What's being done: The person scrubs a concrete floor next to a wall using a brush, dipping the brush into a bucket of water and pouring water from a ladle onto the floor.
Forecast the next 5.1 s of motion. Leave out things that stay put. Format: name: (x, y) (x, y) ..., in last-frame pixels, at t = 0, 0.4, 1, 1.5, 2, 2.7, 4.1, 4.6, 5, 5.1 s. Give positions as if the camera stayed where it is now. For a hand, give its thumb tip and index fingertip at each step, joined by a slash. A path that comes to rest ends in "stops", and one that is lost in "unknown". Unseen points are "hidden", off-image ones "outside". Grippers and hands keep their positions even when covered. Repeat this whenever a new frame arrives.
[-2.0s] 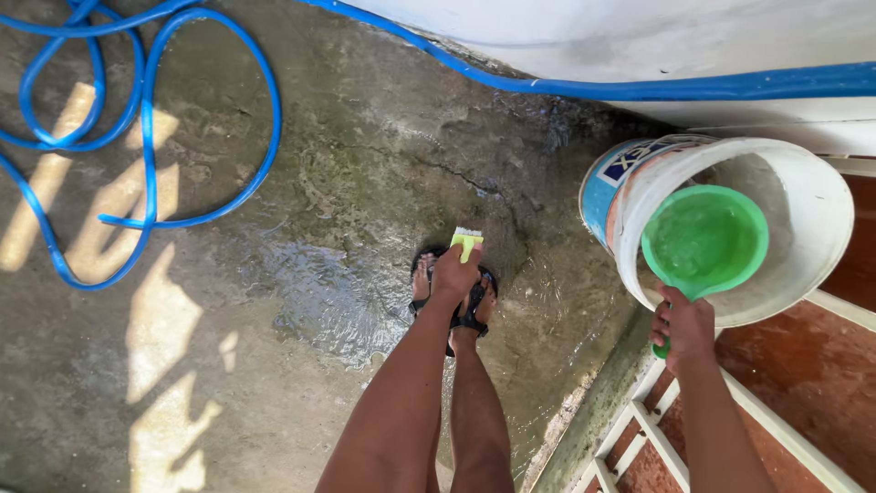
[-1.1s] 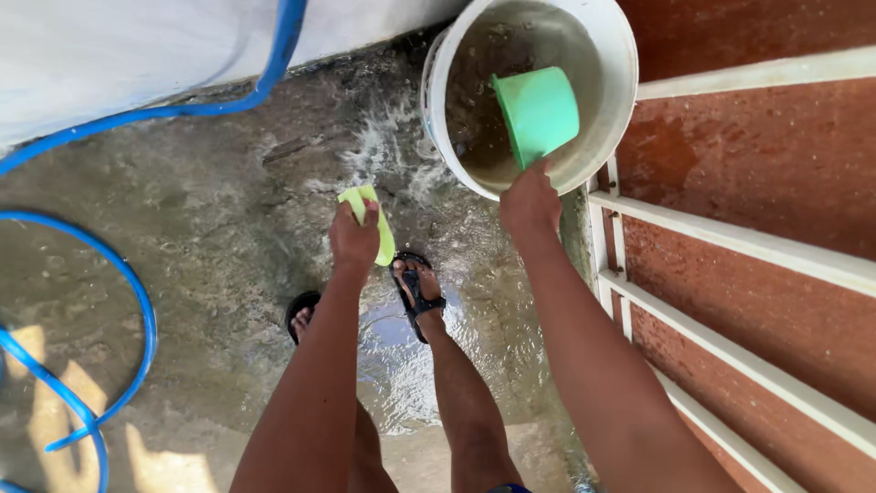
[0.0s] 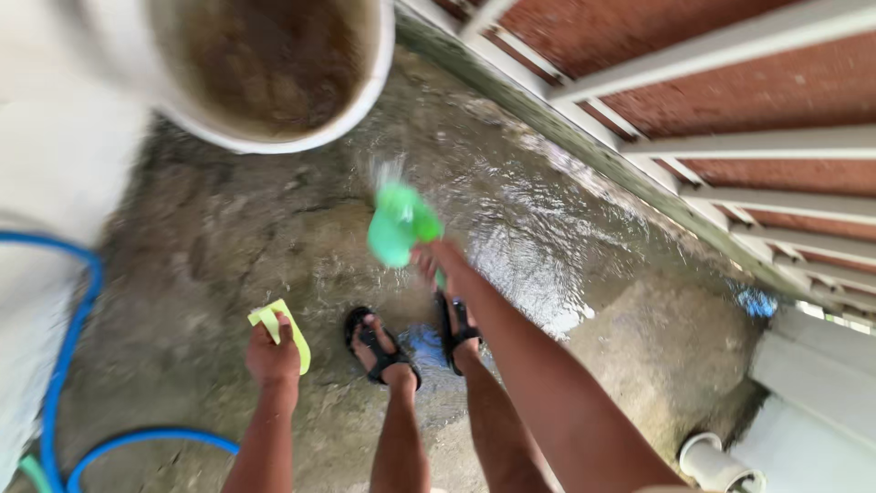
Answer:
yellow-green scrub brush: (282, 333) (378, 271) (358, 316) (398, 334) (394, 332) (321, 300) (245, 254) (349, 193) (289, 213) (332, 184)
green plastic ladle: (402, 227) (572, 223) (253, 79) outside outside outside hidden hidden hidden hidden
left hand: (287, 317)/(281, 319) (386, 266)/(376, 262) (366, 307)/(358, 305) (392, 350)/(379, 316) (344, 368)/(317, 343) (284, 375)/(277, 366) (194, 291)/(189, 277) (177, 306)/(165, 291) (159, 313)/(151, 299) (170, 327)/(160, 313)
right hand: (425, 247)/(419, 257) (595, 230)/(584, 234) (319, 165)/(317, 197) (406, 375)/(390, 331) (408, 340)/(402, 305) (322, 318)/(330, 295) (260, 270)/(258, 252) (336, 203)/(359, 192) (286, 223)/(290, 210) (320, 194)/(331, 181)

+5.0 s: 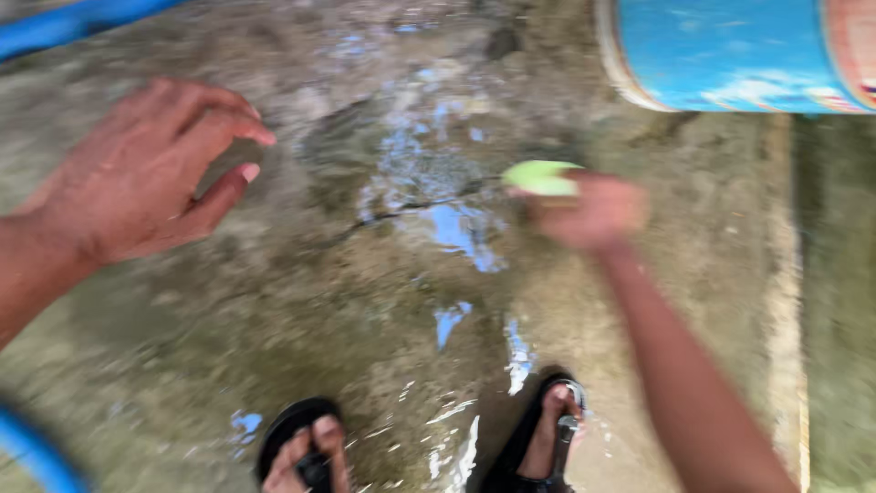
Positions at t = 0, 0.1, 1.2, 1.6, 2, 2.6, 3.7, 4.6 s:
yellow-green scrub brush: (545, 181) (612, 188) (96, 410) (395, 355) (147, 340) (160, 337) outside outside
blue garden hose: (75, 21) (75, 21) (75, 21) outside outside outside stops
left hand: (240, 170)/(256, 132) (223, 212)/(232, 172) outside outside outside outside outside outside
right hand: (527, 190)/(549, 177) (581, 188)/(605, 183) (89, 451)/(91, 440) (397, 398)/(381, 370) (135, 392)/(157, 367) (144, 372)/(152, 346) outside outside

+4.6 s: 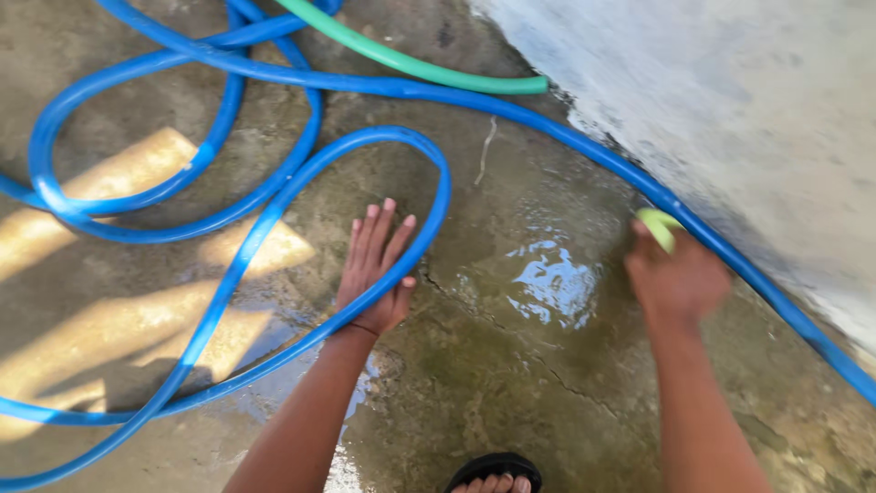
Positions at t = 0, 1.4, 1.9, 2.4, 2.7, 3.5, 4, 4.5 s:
yellow-green scrub brush: (661, 230) (477, 282) (771, 361) (684, 425) outside (638, 469) outside outside
left hand: (417, 268)/(410, 217) (398, 260)/(391, 214) (414, 259)/(401, 211) (589, 342)/(599, 308) (642, 459)/(673, 434) (614, 444)/(665, 415) (636, 448)/(657, 406) outside
right hand: (639, 225)/(663, 228) (448, 297)/(461, 293) (759, 366)/(775, 369) (662, 426)/(665, 418) outside outside/(619, 481) outside outside

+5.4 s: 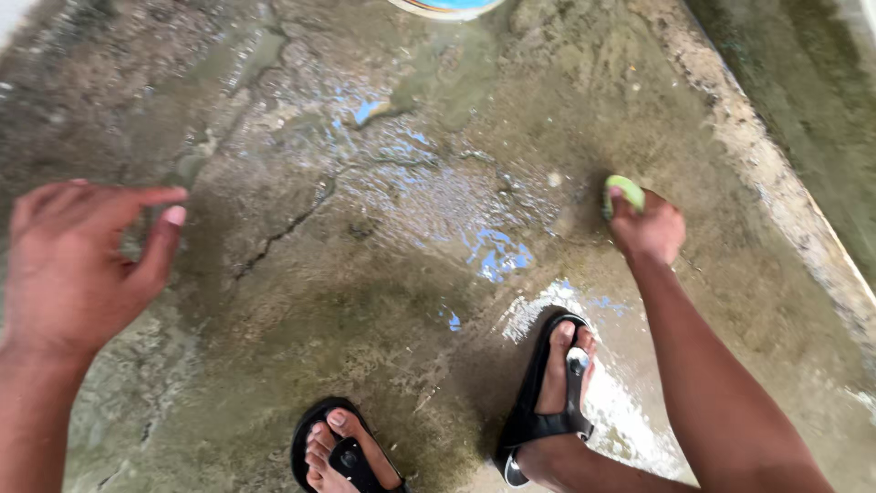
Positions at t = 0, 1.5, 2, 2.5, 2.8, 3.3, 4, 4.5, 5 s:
yellow-green scrub brush: (624, 197) (492, 55) (510, 88) (501, 55) (576, 21) outside (529, 175) (712, 237) (505, 172)
left hand: (173, 226)/(174, 205) (369, 196)/(336, 57) (363, 189)/(329, 53) (369, 193)/(338, 56) (368, 192)/(340, 63) (375, 194)/(350, 60) (373, 192)/(342, 63) (374, 193)/(345, 64) (321, 203)/(325, 69)
right hand: (596, 186)/(620, 187) (485, 62)/(499, 59) (518, 93)/(528, 77) (487, 83)/(498, 81) (562, 62)/(589, 33) outside (503, 191)/(536, 182) (692, 226)/(718, 242) (503, 195)/(521, 186)

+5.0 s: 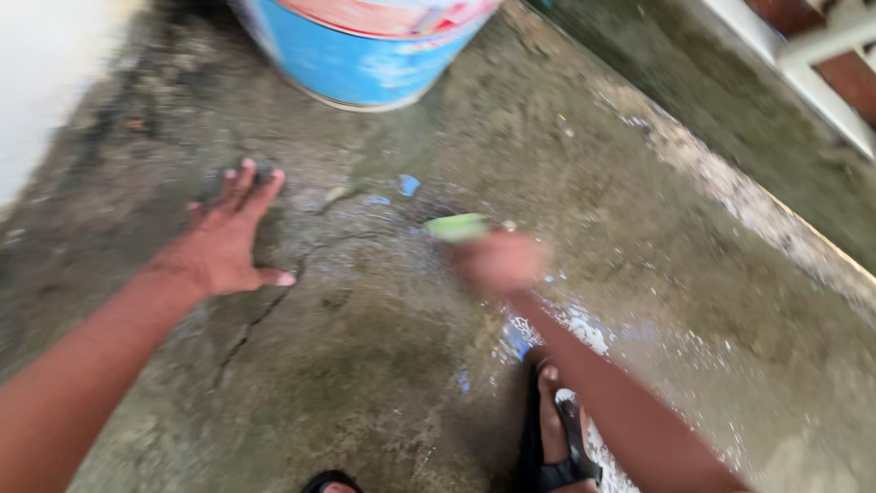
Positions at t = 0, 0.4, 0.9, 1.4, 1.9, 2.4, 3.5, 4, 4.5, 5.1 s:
yellow-green scrub brush: (458, 227) (460, 195) (214, 208) (277, 167) (309, 157) (147, 236) (74, 296) (162, 264) (268, 275) (298, 292)
green plastic ladle: hidden outside outside outside outside hidden (213, 261) (61, 214) hidden hidden
left hand: (284, 287)/(274, 174) (309, 294)/(311, 271) (159, 285)/(205, 272) (304, 225)/(303, 193) (301, 186)/(289, 143) (179, 237)/(188, 211) (122, 303)/(55, 295) (201, 291)/(142, 255) (249, 317)/(259, 251) (258, 311)/(239, 288)
right hand: (458, 248)/(476, 237) (470, 200)/(470, 212) outside outside outside outside (297, 290)/(292, 293) (282, 358)/(299, 339) outside (266, 316)/(265, 269)

